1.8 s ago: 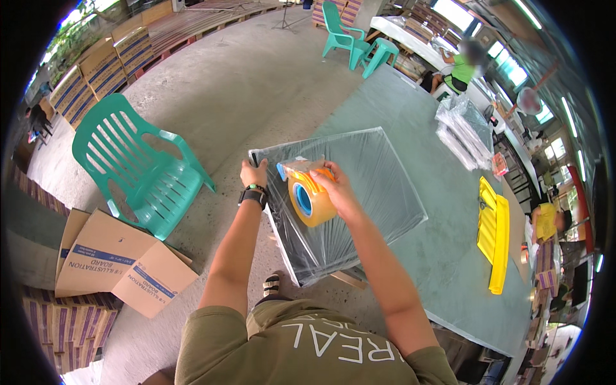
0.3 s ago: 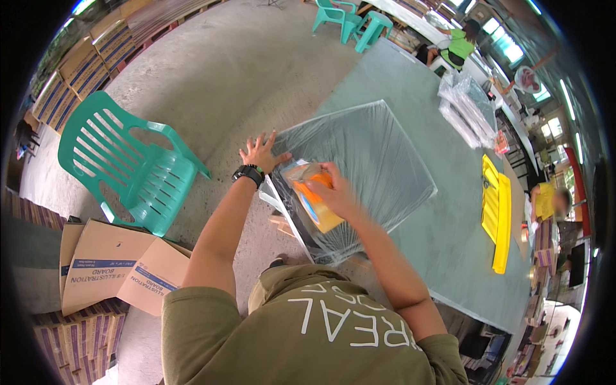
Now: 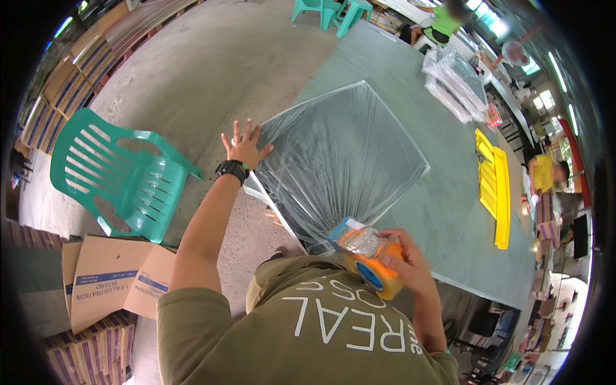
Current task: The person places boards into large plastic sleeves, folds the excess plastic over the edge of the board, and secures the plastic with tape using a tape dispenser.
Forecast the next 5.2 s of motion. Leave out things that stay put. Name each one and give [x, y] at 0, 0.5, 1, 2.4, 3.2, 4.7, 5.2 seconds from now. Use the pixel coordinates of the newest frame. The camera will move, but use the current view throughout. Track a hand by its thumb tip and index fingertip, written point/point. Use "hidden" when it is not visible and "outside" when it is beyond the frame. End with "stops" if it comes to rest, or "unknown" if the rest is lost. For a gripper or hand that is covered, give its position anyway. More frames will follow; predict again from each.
black board in clear plastic sleeve: [337, 162] [347, 165] [342, 170] [342, 170] [339, 169] [363, 170] [427, 100]
orange and blue tape dispenser: [371, 258] [371, 267] [378, 274] [354, 275] [349, 276] [358, 275] [439, 201]
left hand: [274, 151]/[262, 126] [304, 216]/[288, 186] [326, 242]/[326, 245] [304, 203]/[280, 182] [265, 136]/[251, 123] [306, 225]/[333, 214] [368, 108]/[361, 102]
right hand: [380, 257]/[379, 233] [378, 271]/[379, 248] [388, 279]/[389, 255] [363, 287]/[368, 270] [355, 288]/[361, 273] [367, 279]/[372, 264] [457, 224]/[469, 195]

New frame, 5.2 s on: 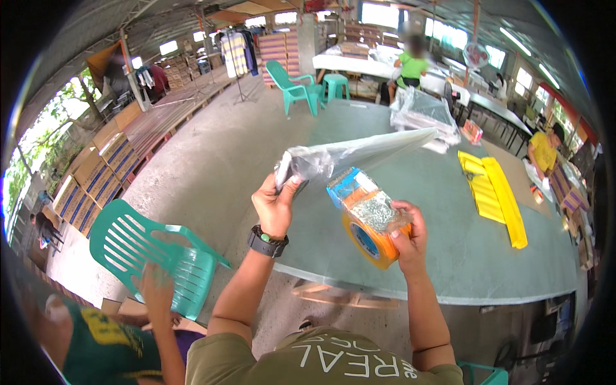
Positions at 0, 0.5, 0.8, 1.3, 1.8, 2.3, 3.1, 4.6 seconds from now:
black board in clear plastic sleeve: [351, 154] [361, 226] [358, 250] [354, 256] [351, 253] [354, 249] [350, 247] [357, 248]
orange and blue tape dispenser: [369, 219] [336, 229] [316, 242] [307, 212] [287, 197] [294, 193] [295, 194] [323, 224]
left hand: [296, 178]/[294, 175] [281, 218]/[288, 218] [282, 249]/[273, 246] [303, 237]/[299, 241] [299, 246]/[295, 249] [287, 231]/[284, 229] [285, 230]/[281, 231] [281, 226]/[276, 225]
right hand: [391, 231]/[396, 206] [345, 216]/[345, 203] [320, 220]/[321, 216] [304, 182]/[306, 186] [280, 171]/[283, 175] [286, 167]/[288, 172] [289, 169]/[293, 176] [327, 207]/[326, 204]

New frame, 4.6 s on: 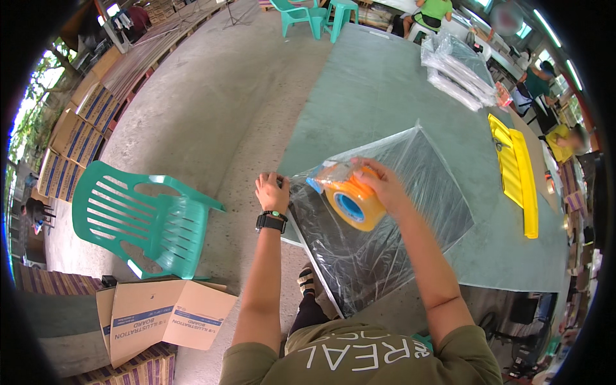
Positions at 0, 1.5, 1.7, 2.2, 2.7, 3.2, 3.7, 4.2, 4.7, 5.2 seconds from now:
black board in clear plastic sleeve: [380, 214] [379, 218] [377, 217] [386, 220] [387, 219] [412, 227] [401, 136] [366, 106] [382, 116] [338, 185]
orange and blue tape dispenser: [350, 194] [416, 318] [412, 314] [408, 312] [408, 310] [443, 306] [419, 126] [375, 107] [391, 206] [355, 221]
left hand: [286, 180]/[280, 179] [301, 191]/[303, 176] [308, 189]/[302, 172] [374, 274]/[369, 247] [337, 288]/[349, 255] [356, 273]/[372, 263] [290, 101]/[260, 64] [323, 42]/[314, 42] [382, 64]/[358, 49] [271, 152]/[265, 148]
right hand: [359, 173]/[354, 164] [422, 326]/[426, 307] [418, 324]/[422, 305] [412, 322]/[417, 303] [412, 321]/[418, 303] [456, 321]/[462, 295] [448, 121]/[449, 88] [399, 125]/[405, 95] [403, 221]/[409, 196] [356, 213]/[357, 196]

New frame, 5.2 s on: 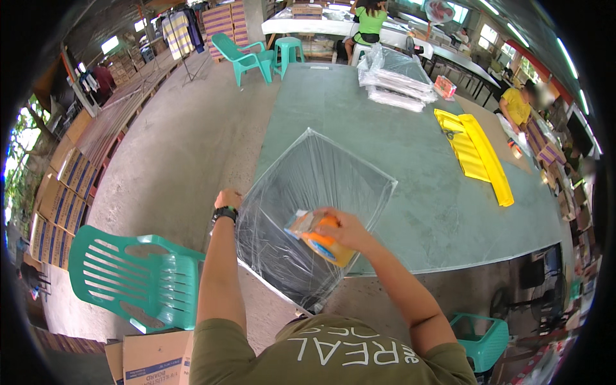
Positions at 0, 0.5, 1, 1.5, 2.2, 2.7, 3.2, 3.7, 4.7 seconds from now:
black board in clear plastic sleeve: [310, 214] [316, 218] [323, 222] [349, 205] [282, 144] [290, 203] [316, 221] [312, 225] [309, 228]
orange and blue tape dispenser: [322, 237] [352, 264] [385, 298] [405, 268] [282, 167] [256, 187] [274, 221] [398, 272] [410, 299]
right hand: [321, 230]/[320, 216] [359, 267]/[357, 248] [391, 305]/[391, 286] [416, 274]/[416, 248] [295, 159]/[293, 134] [236, 172]/[252, 155] [258, 207]/[267, 195] [411, 275]/[405, 255] [367, 315]/[371, 303]

